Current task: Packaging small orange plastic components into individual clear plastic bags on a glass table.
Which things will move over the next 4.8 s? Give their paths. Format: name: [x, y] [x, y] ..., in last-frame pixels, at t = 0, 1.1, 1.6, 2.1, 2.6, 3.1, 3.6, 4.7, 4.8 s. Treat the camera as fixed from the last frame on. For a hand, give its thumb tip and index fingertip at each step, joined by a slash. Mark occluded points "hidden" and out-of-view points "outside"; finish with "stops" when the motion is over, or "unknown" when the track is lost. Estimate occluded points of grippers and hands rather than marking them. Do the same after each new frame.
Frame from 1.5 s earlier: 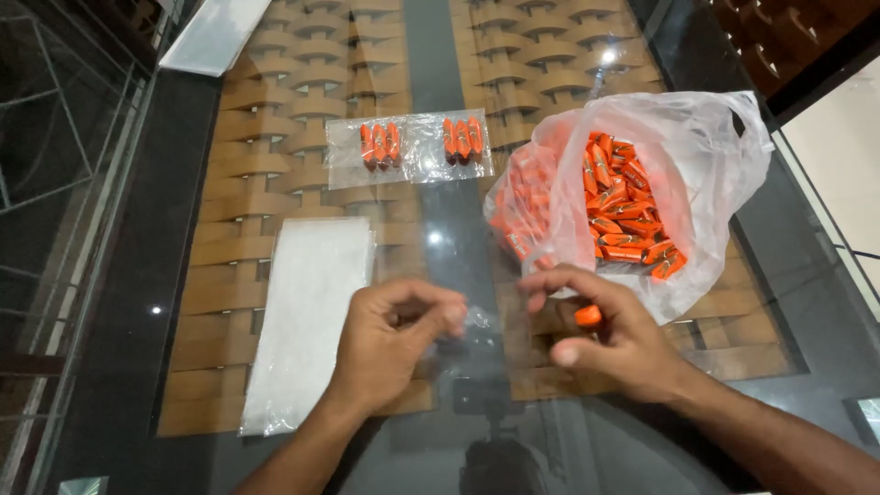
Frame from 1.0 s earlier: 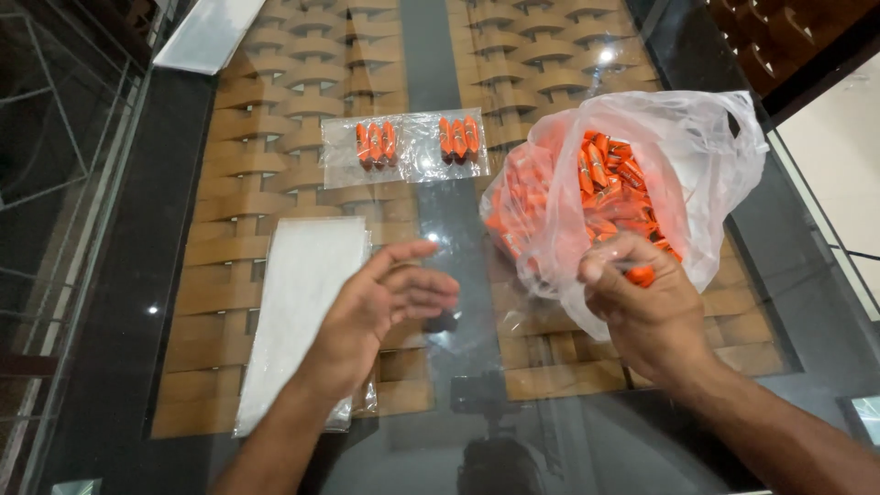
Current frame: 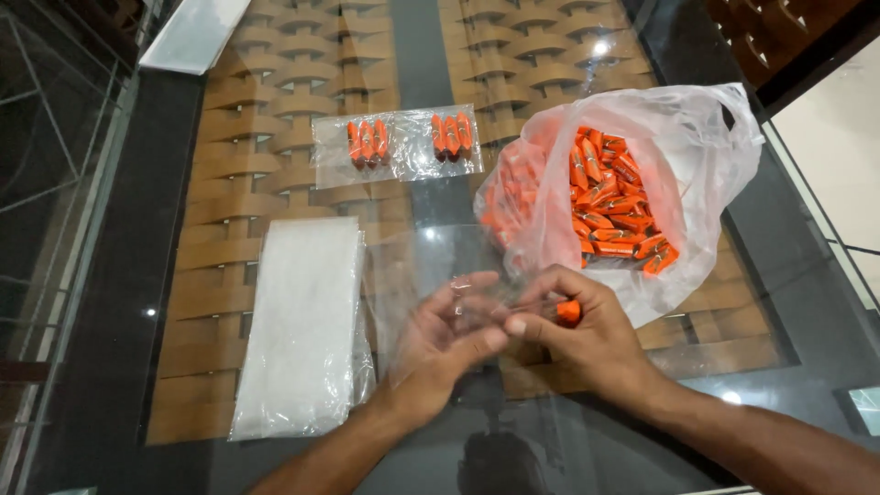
clear plastic bag: [447, 282] [433, 262] [440, 262] [439, 263] [442, 264] [441, 265] [427, 276] stops
orange plastic clip: [568, 312] [563, 272] [555, 272] [549, 278] [582, 257] [594, 247] [532, 292] [466, 308] [465, 308]
left hand: [504, 334]/[498, 279] [463, 296]/[437, 253] [467, 299]/[441, 258] [469, 299]/[438, 258] [470, 301]/[440, 260] [470, 300]/[440, 259] [480, 311]/[452, 258] [485, 321]/[459, 267] [488, 322]/[466, 272]
right hand: [510, 324]/[527, 315] [579, 270]/[571, 247] [567, 288]/[571, 253] [556, 292]/[538, 251] [584, 270]/[596, 236] [589, 265]/[613, 241] [539, 307]/[543, 277] [509, 336]/[491, 304] [502, 345]/[489, 303]

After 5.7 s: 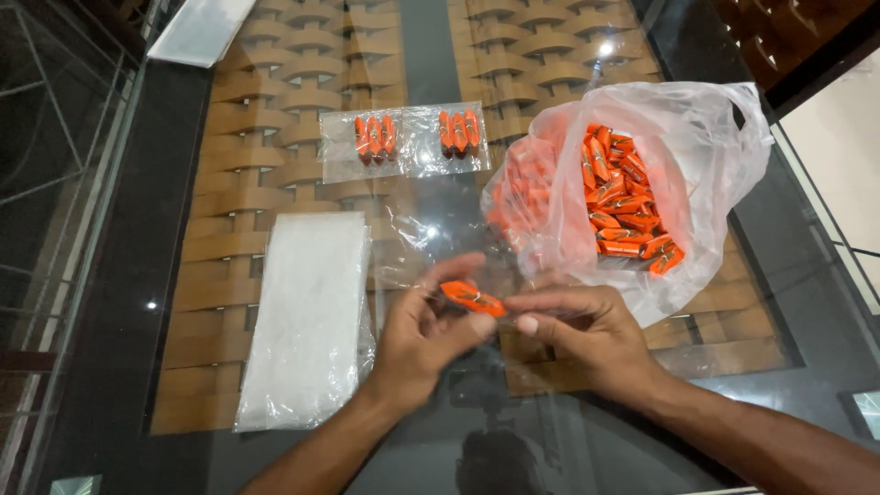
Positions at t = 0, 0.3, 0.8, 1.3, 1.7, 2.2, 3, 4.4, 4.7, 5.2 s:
clear plastic bag: [454, 278] [489, 274] [481, 276] [488, 278] [488, 276] [464, 239] [458, 229] [473, 236] [473, 240] [478, 247]
orange plastic clip: [473, 298] [477, 296] [463, 299] [473, 297] [466, 299] [420, 269] [409, 267] [414, 269] [421, 274] [414, 273]
orange plastic clip: hidden hidden hidden hidden hidden hidden [624, 247] [620, 225] [597, 237] [572, 255]
left hand: [487, 320]/[479, 262] [471, 299]/[470, 266] [497, 316]/[490, 289] [480, 305]/[475, 279] [481, 307]/[478, 283] [421, 267]/[429, 255] [404, 264]/[417, 252] [413, 264]/[420, 257] [423, 271]/[431, 261] [415, 264]/[425, 258]
right hand: [522, 323]/[507, 303] [509, 349]/[506, 306] [502, 353]/[492, 300] [519, 319]/[503, 301] [522, 320]/[509, 303] [653, 223]/[630, 260] [626, 259]/[602, 234] [631, 238]/[638, 213] [618, 239]/[613, 215] [609, 254]/[593, 246]

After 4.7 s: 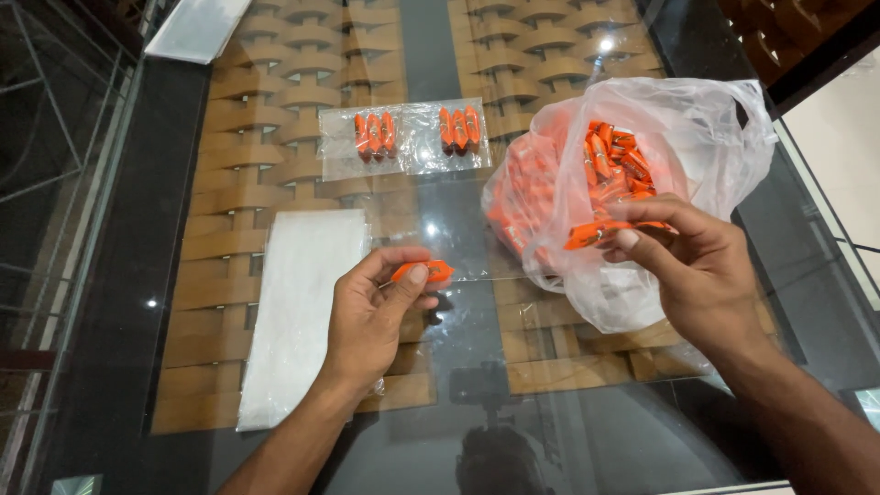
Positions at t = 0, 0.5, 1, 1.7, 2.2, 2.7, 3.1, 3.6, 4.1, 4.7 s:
clear plastic bag: [474, 238] [479, 244] [494, 257] [499, 270] [504, 286] [503, 298] [503, 298] [497, 257] [473, 249] [484, 243]
orange plastic clip: [422, 272] [415, 271] [432, 285] [435, 306] [441, 319] [448, 323] [447, 324] [452, 298] [439, 295] [428, 290]
orange plastic clip: [600, 234] [574, 252] [520, 262] [492, 285] [472, 301] [458, 308] [455, 310] [449, 279] [439, 275] [423, 272]
left hand: [424, 269]/[432, 259] [415, 262]/[426, 255] [447, 287]/[445, 265] [472, 303]/[470, 277] [484, 318]/[485, 283] [490, 321]/[491, 290] [491, 323]/[494, 286] [446, 287]/[458, 259] [421, 272]/[428, 275] [426, 277]/[429, 264]
right hand: [621, 236]/[615, 212] [612, 251]/[595, 243] [565, 328]/[547, 259] [551, 339]/[520, 280] [541, 332]/[511, 298] [527, 365]/[494, 315] [528, 334]/[495, 311] [586, 262]/[582, 251] [579, 268]/[571, 237] [645, 216]/[648, 189]

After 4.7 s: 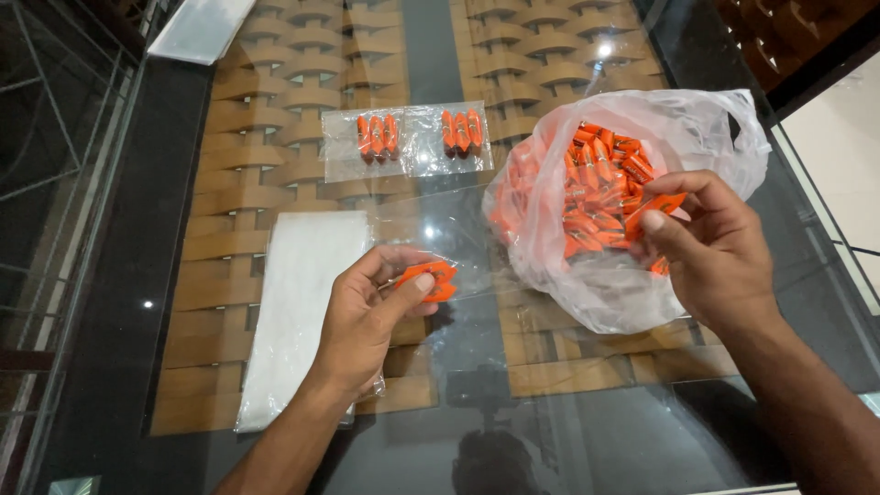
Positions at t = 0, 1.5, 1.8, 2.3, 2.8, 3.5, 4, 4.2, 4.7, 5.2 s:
clear plastic bag: [488, 245] [490, 249] [487, 247] [487, 246] [486, 247] [494, 267] [513, 289] [521, 303] stops
orange plastic clip: [432, 292] [433, 295] [432, 294] [429, 292] [428, 292] [437, 302] [445, 312] [434, 312] stops
orange plastic clip: [426, 274] [427, 278] [427, 278] [424, 275] [423, 275] [435, 284] [443, 294] [437, 301] [431, 306] [426, 298]
orange plastic clip: [655, 213] [616, 233] [605, 243] [589, 249] [583, 247] [518, 271] [500, 280] [486, 294] [484, 289] [483, 284]
left hand: [430, 278]/[432, 265] [435, 282]/[431, 269] [435, 280]/[429, 266] [432, 279]/[428, 268] [430, 277]/[427, 264] [447, 289]/[442, 272] [467, 302]/[459, 276] [472, 309]/[466, 295] [467, 304]/[458, 306] [460, 296]/[448, 278]
right hand: [648, 219]/[651, 192] [617, 249]/[636, 217] [618, 246]/[630, 223] [615, 247]/[612, 240] [608, 254]/[612, 251] [592, 353]/[553, 282] [559, 363]/[535, 282] [553, 373]/[521, 295] [535, 375]/[516, 294] [547, 373]/[520, 291]

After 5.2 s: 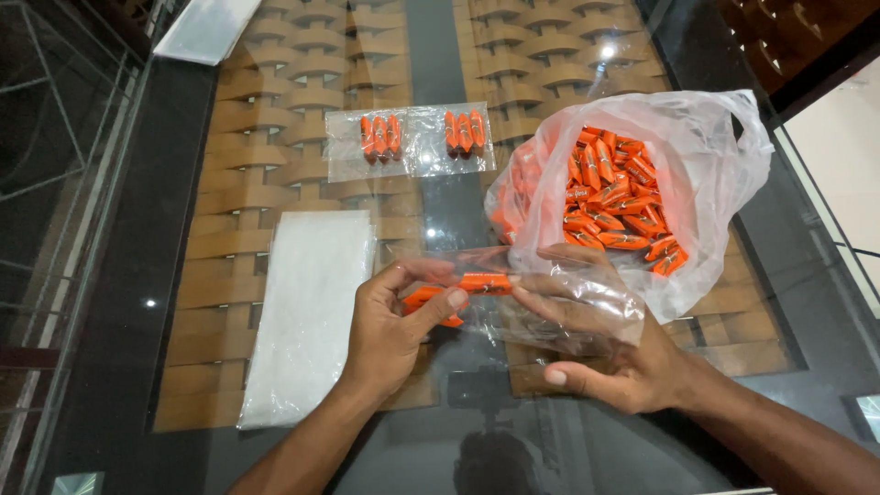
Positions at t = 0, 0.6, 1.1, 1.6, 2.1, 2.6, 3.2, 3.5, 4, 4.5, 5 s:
clear plastic bag: [523, 302] [520, 311] [517, 312] [485, 249] [509, 294] [513, 287] [511, 258] [501, 279] [501, 325] [425, 270] [285, 161]
orange plastic clip: [439, 315] hidden hidden [438, 299] [500, 320] [536, 302] [554, 308] [542, 306] [529, 329] [466, 277] [317, 160]
orange plastic clip: [429, 297] [436, 318] [442, 316] [432, 281] [482, 313] [518, 301] [535, 310] [523, 307] [508, 332] [445, 276] [302, 158]
orange plastic clip: [485, 283] [464, 305] [455, 302] [421, 265] [468, 301] [500, 300] [515, 312] [502, 306] [486, 333] [425, 273] [286, 155]
left hand: [463, 295]/[451, 277] [487, 318]/[485, 301] [488, 318]/[475, 277] [427, 268]/[425, 247] [481, 314]/[476, 295] [471, 303]/[473, 296] [467, 312]/[445, 271] [458, 299]/[466, 295] [449, 307]/[455, 306] [431, 283]/[425, 273] [298, 153]/[278, 143]
right hand: [549, 373]/[523, 291] [542, 395]/[493, 314] [528, 377]/[499, 310] [621, 249]/[628, 245] [540, 328]/[531, 298] [552, 302]/[546, 293] [569, 282]/[604, 268] [562, 304]/[568, 269] [520, 350]/[516, 277] [537, 314]/[535, 255] [572, 283]/[559, 241]

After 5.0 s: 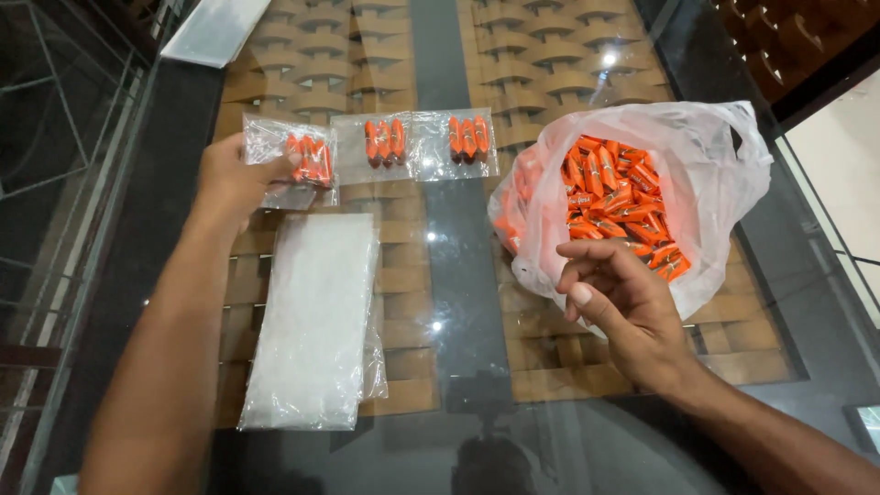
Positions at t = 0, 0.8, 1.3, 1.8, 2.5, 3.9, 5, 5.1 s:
clear plastic bag: [314, 320] [314, 320] [318, 320] [321, 320] [511, 370] [487, 358] [501, 390] [502, 390]
orange plastic clip: hidden hidden hidden hidden hidden [626, 245] [608, 269] [598, 272]
left hand: [304, 155]/[284, 145] [321, 185]/[309, 164] [342, 306]/[315, 261] [348, 307]/[346, 280] [517, 328]/[483, 255] [505, 333]/[495, 339] [529, 360]/[523, 363] [529, 361]/[524, 362]
right hand: [576, 288]/[564, 246] [573, 294]/[557, 266] [583, 260]/[580, 237] [589, 253]/[588, 234] [542, 324]/[529, 316] [621, 262]/[618, 229] [606, 285]/[636, 258] [597, 288]/[627, 262]

